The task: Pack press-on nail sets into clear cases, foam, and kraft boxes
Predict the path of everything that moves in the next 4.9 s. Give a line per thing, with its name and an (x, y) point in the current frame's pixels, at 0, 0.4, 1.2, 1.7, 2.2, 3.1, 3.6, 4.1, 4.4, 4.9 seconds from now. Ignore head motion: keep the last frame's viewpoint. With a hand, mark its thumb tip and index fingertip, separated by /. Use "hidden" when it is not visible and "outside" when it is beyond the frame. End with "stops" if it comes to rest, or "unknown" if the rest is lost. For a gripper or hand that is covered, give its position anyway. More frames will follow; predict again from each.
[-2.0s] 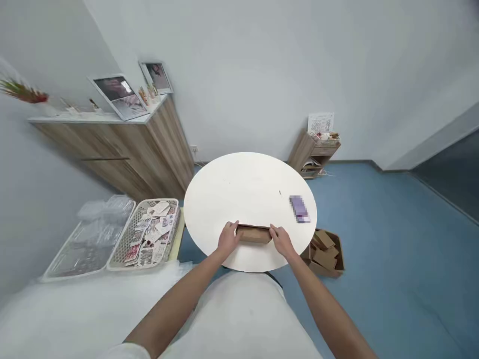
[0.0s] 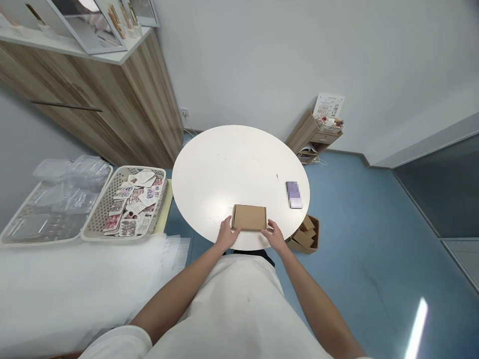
small kraft cardboard box: (249, 217) (243, 222) (292, 240) (314, 237) (311, 241) stops
left hand: (239, 228)/(230, 216) (238, 223)/(230, 213) (330, 239)/(326, 227) (351, 239)/(346, 226) (314, 234)/(301, 227) (204, 269)/(199, 259) (155, 263)/(150, 255) (123, 234)/(122, 229) (120, 234)/(118, 227) (120, 235)/(118, 228)
right hand: (263, 230)/(268, 220) (262, 220)/(263, 213) (342, 248)/(349, 244) (361, 247)/(367, 246) (342, 239)/(343, 234) (242, 255)/(235, 241) (169, 246)/(162, 241) (133, 228)/(121, 224) (136, 227)/(125, 225) (129, 224)/(123, 221)

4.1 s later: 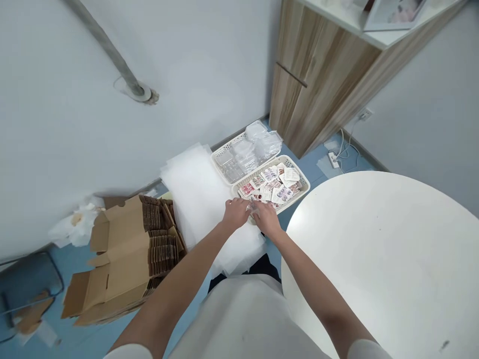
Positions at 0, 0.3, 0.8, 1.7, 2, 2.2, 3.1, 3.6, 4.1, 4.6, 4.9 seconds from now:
press-on nail card: hidden hidden (249, 201) (248, 202) (252, 203) (254, 208) (338, 339) (371, 355) (365, 342) (353, 314) (332, 299)
left hand: (250, 211)/(251, 205) (247, 204)/(250, 197) (246, 205)/(249, 197) (245, 205)/(247, 195) (247, 200)/(250, 197) (249, 206)/(252, 200) (324, 320)/(322, 307) (349, 346)/(339, 332) (347, 316)/(347, 309) (336, 297)/(330, 293) (322, 280)/(320, 276)
right hand: (257, 213)/(253, 202) (256, 210)/(253, 200) (255, 203)/(254, 196) (255, 201)/(255, 200) (259, 199)/(259, 201) (264, 205)/(265, 207) (345, 348)/(346, 328) outside/(369, 348) (377, 342)/(369, 331) (360, 322)/(358, 308) (322, 305)/(339, 285)

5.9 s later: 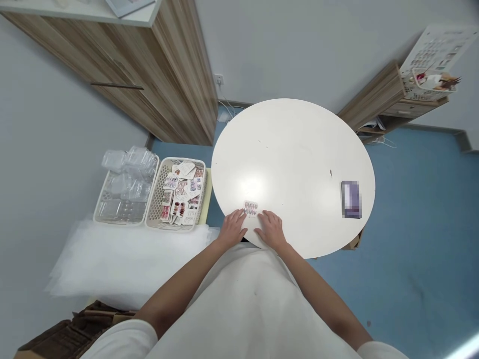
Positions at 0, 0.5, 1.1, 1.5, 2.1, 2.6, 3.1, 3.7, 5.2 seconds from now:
press-on nail card: (251, 207) (239, 200) (229, 191) stops
left hand: (246, 228)/(248, 215) (237, 220)/(237, 208) (228, 209)/(227, 199) (228, 209)/(227, 198) (227, 236)/(226, 226) (217, 277)/(213, 259) (161, 285)/(161, 265) (128, 216)/(126, 211) (140, 256)/(131, 249)
right hand: (257, 228)/(258, 214) (241, 220)/(241, 209) (232, 211)/(232, 199) (232, 211)/(232, 198) (248, 232)/(246, 213) (232, 248)/(228, 238) (188, 256)/(188, 247) (143, 202)/(143, 196) (170, 248)/(177, 227)

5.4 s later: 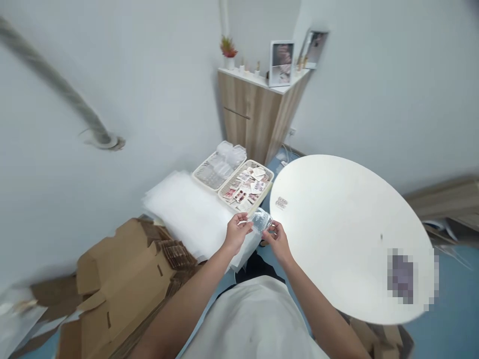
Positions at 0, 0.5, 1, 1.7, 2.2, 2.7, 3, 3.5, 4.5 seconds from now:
clear hinged plastic case: (260, 220) (325, 251) (361, 252) (358, 253) (359, 252) (351, 249) (356, 253) (358, 256) (345, 259)
left hand: (254, 223)/(247, 216) (318, 245)/(309, 232) (354, 251)/(345, 243) (352, 245)/(346, 240) (348, 266)/(350, 235) (344, 261)/(345, 235) (348, 264)/(349, 239) (346, 256)/(344, 241) (332, 265)/(332, 254)
right hand: (265, 231)/(269, 223) (339, 257)/(332, 248) (373, 255)/(366, 249) (362, 274)/(368, 250) (360, 271)/(365, 254) (354, 266)/(362, 248) (359, 267)/(367, 254) (365, 269)/(370, 258) (364, 279)/(356, 268)

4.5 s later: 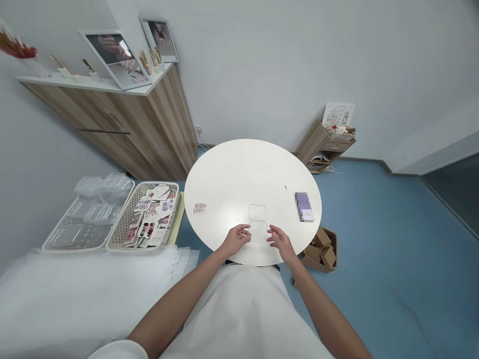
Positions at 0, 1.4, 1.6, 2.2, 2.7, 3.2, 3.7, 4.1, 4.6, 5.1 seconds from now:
press-on nail card: (200, 208) (200, 208) (200, 208) (200, 208) (200, 208) (200, 209) (202, 212) (224, 216) (259, 225) (260, 219)
clear hinged plastic case: (258, 226) (260, 218) (261, 214) stops
left hand: (251, 239)/(251, 228) (256, 229)/(252, 223) (258, 226)/(253, 220) (257, 228)/(251, 221) (227, 233)/(226, 229) (197, 217)/(193, 203) (198, 218)/(197, 205) (218, 224)/(219, 208) (256, 234)/(255, 218) (257, 227)/(257, 213)
right hand: (273, 233)/(270, 226) (268, 231)/(265, 224) (269, 227)/(266, 220) (269, 227)/(267, 220) (253, 221)/(251, 217) (205, 216)/(207, 203) (206, 218)/(207, 204) (230, 224)/(229, 208) (266, 234)/(264, 218) (267, 227)/(265, 214)

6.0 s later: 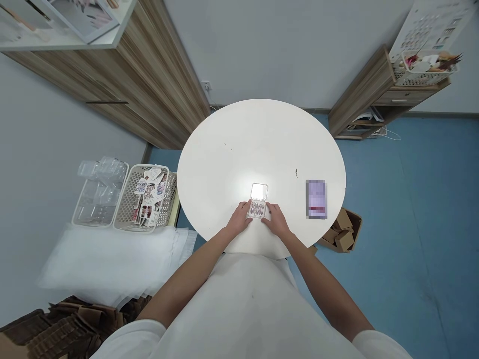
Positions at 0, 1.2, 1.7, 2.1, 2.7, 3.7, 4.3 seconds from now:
press-on nail card: (257, 208) (258, 213) (258, 212) (264, 215) (267, 217) (266, 226) (228, 216)
clear hinged plastic case: (258, 204) (258, 209) (259, 209) (264, 211) (268, 217) (267, 226) (226, 216)
left hand: (250, 220)/(252, 202) (250, 201)/(251, 197) (250, 212)/(253, 207) (254, 217)/(259, 216) (257, 220)/(262, 219) (263, 235)/(262, 229) (223, 228)/(219, 212)
right hand: (264, 220)/(265, 204) (268, 204)/(266, 198) (269, 200)/(269, 196) (276, 200)/(273, 194) (285, 218)/(277, 208) (274, 232)/(277, 217) (230, 223)/(241, 209)

